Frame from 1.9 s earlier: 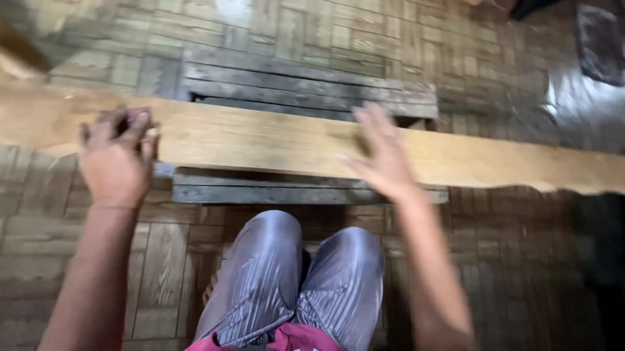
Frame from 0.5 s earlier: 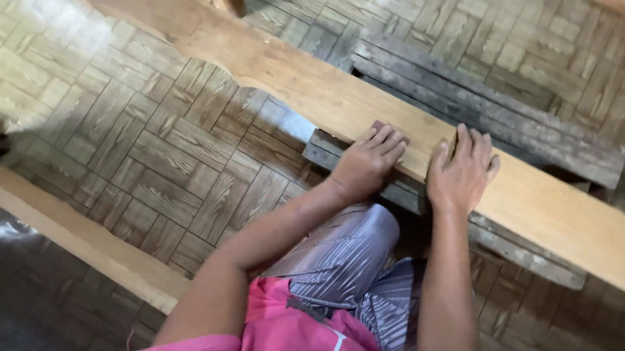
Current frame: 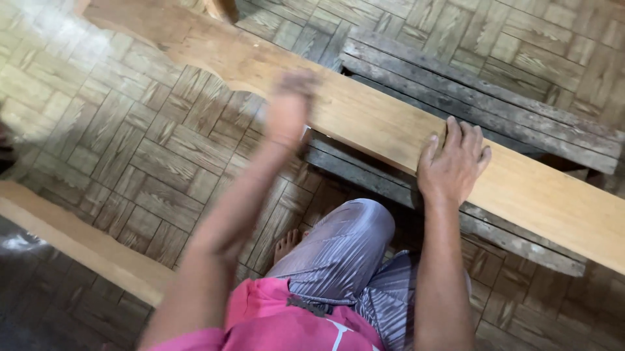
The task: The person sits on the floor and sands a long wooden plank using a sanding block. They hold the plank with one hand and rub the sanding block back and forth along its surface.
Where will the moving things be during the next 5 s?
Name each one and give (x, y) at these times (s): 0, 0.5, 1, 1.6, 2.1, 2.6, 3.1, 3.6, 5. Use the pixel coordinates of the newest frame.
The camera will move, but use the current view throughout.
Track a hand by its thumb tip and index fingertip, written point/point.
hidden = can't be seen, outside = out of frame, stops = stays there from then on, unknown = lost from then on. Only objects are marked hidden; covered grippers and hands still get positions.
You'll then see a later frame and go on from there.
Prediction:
small reddish sandpaper block: (301, 82) (276, 64) (408, 117) (424, 117) (311, 66) (304, 70) (382, 125) (262, 85) (273, 65)
left hand: (301, 98)/(309, 79) (277, 79)/(296, 66) (426, 140)/(426, 131) (433, 141)/(435, 131) (325, 73)/(326, 67) (302, 87)/(324, 75) (401, 148)/(400, 134) (262, 92)/(280, 95) (293, 83)/(289, 68)

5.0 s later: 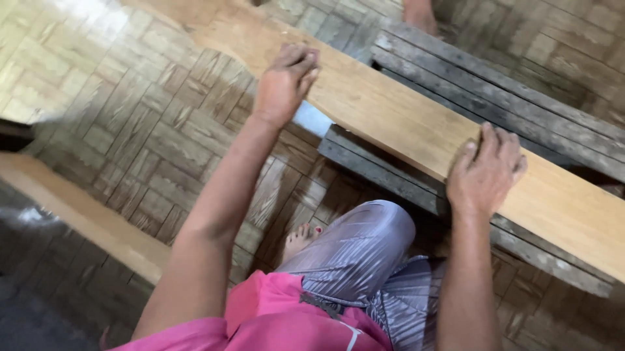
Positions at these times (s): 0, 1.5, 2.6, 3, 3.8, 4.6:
small reddish sandpaper block: (301, 54) (305, 45) (418, 130) (319, 74) (296, 52) (296, 68)
left hand: (320, 74)/(317, 58) (317, 55)/(317, 45) (425, 149)/(439, 134) (349, 91)/(351, 81) (300, 74)/(308, 56) (309, 77)/(308, 61)
right hand: (474, 141)/(486, 125) (465, 146)/(475, 126) (469, 146)/(477, 125) (470, 145)/(478, 125) (425, 180)/(456, 115) (434, 192)/(450, 136)

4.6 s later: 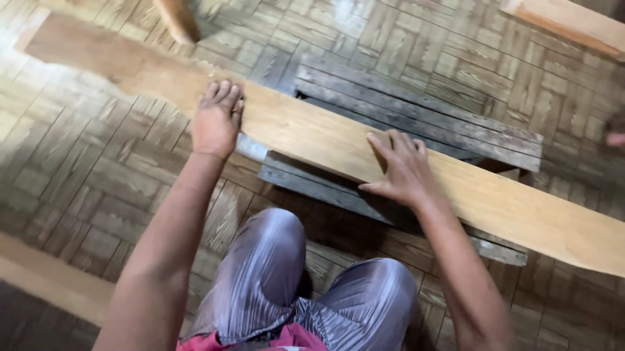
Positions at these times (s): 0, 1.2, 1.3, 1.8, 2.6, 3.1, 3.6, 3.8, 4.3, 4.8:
small reddish sandpaper block: (228, 93) (231, 88) (232, 91) (228, 94) (223, 101) (275, 132) (340, 139) (291, 111) (320, 118) (210, 83)
long wooden plank with scalloped edge: (393, 166) (384, 160) (382, 162) (375, 164) (356, 186) (381, 170) stops
left hand: (242, 100)/(239, 86) (250, 96)/(242, 79) (248, 99)/(242, 81) (246, 103)/(241, 84) (244, 110)/(241, 92) (285, 133)/(287, 139) (350, 150)/(357, 143) (299, 124)/(299, 113) (318, 132)/(334, 121) (240, 111)/(237, 96)
right hand: (364, 191)/(369, 140) (438, 238)/(424, 241) (445, 234)/(415, 219) (448, 228)/(429, 208) (454, 274)/(463, 268) (381, 148)/(394, 142) (381, 157)/(394, 150) stops

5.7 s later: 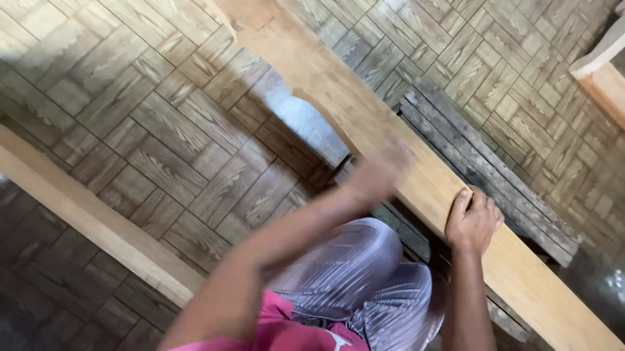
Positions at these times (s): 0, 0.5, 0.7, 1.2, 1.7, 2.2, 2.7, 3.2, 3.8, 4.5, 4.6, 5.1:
small reddish sandpaper block: (396, 153) (315, 56) (402, 130) (416, 133) (442, 175) (405, 161) (397, 167) (391, 155) (412, 176) (395, 153) (387, 139) (387, 150)
long wooden plank with scalloped edge: (461, 213) (455, 207) (453, 207) (451, 210) (444, 201) (439, 194) (436, 189) (434, 184) (438, 187) (431, 184) (429, 185) (423, 182)
left hand: (410, 173)/(410, 158) (334, 67)/(330, 60) (409, 139)/(404, 121) (419, 116)/(422, 114) (346, 67)/(340, 46) (340, 62)/(331, 45) (342, 58)/(335, 33) (344, 62)/(331, 44) (344, 59)/(331, 47) (344, 62)/(329, 52) (345, 58)/(330, 47) (338, 58)/(332, 46)
right hand: (463, 191)/(467, 189) (462, 191)/(466, 191) (463, 188)/(470, 186) (428, 153)/(436, 140) (441, 184)/(441, 183) (391, 181)/(394, 157) (387, 181)/(398, 153) (392, 167)/(384, 141) (406, 186)/(406, 165) (389, 164)/(387, 145) (380, 149)/(380, 132) (383, 162)/(379, 143)

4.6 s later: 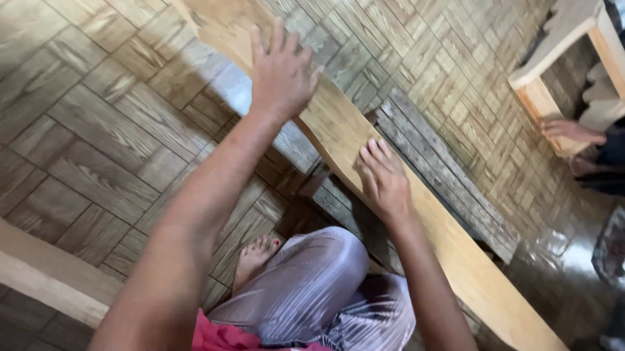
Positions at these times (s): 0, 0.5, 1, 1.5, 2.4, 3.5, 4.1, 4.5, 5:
small reddish sandpaper block: (369, 158) (369, 170) (339, 117) (346, 148) (328, 116) (388, 176) (392, 164) (422, 192) (401, 169)
long wooden plank with scalloped edge: (412, 209) (407, 206) (405, 202) (409, 197) (409, 198) (419, 201) (425, 205) (424, 212) (426, 213)
left hand: (328, 69)/(310, 53) (321, 69)/(312, 53) (316, 65)/(311, 56) (318, 65)/(312, 53) (315, 65)/(313, 52) (320, 67)/(312, 51) stops
right hand: (363, 168)/(362, 150) (366, 182)/(361, 162) (332, 124)/(331, 105) (342, 159)/(337, 143) (321, 124)/(320, 104) (382, 191)/(380, 172) (387, 167)/(379, 153) (415, 196)/(414, 182) (394, 172)/(393, 155)

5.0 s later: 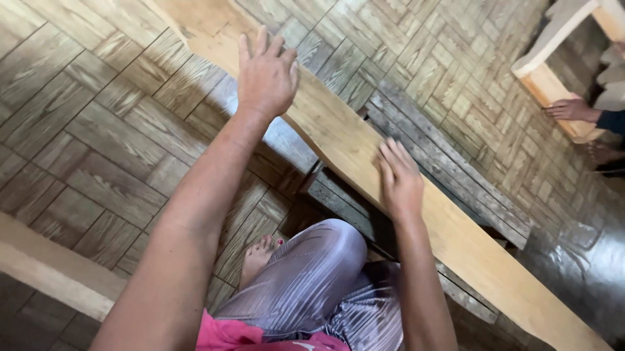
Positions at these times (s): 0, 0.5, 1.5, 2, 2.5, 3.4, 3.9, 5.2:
small reddish sandpaper block: (390, 157) (418, 163) (267, 92) (289, 104) (335, 148) (228, 49) (363, 151) (265, 32)
left hand: (301, 64)/(296, 54) (376, 118)/(364, 90) (296, 109)/(295, 94) (311, 126)/(316, 110) (349, 172)/(355, 162) (253, 68)/(255, 56) (379, 180)/(387, 159) (277, 39)/(282, 30)
right hand: (382, 160)/(381, 145) (434, 154)/(436, 147) (443, 183)/(453, 176) (443, 183)/(442, 185) (444, 182)/(442, 188) (443, 181)/(441, 192) (445, 181)/(443, 190) (449, 188)/(441, 200)

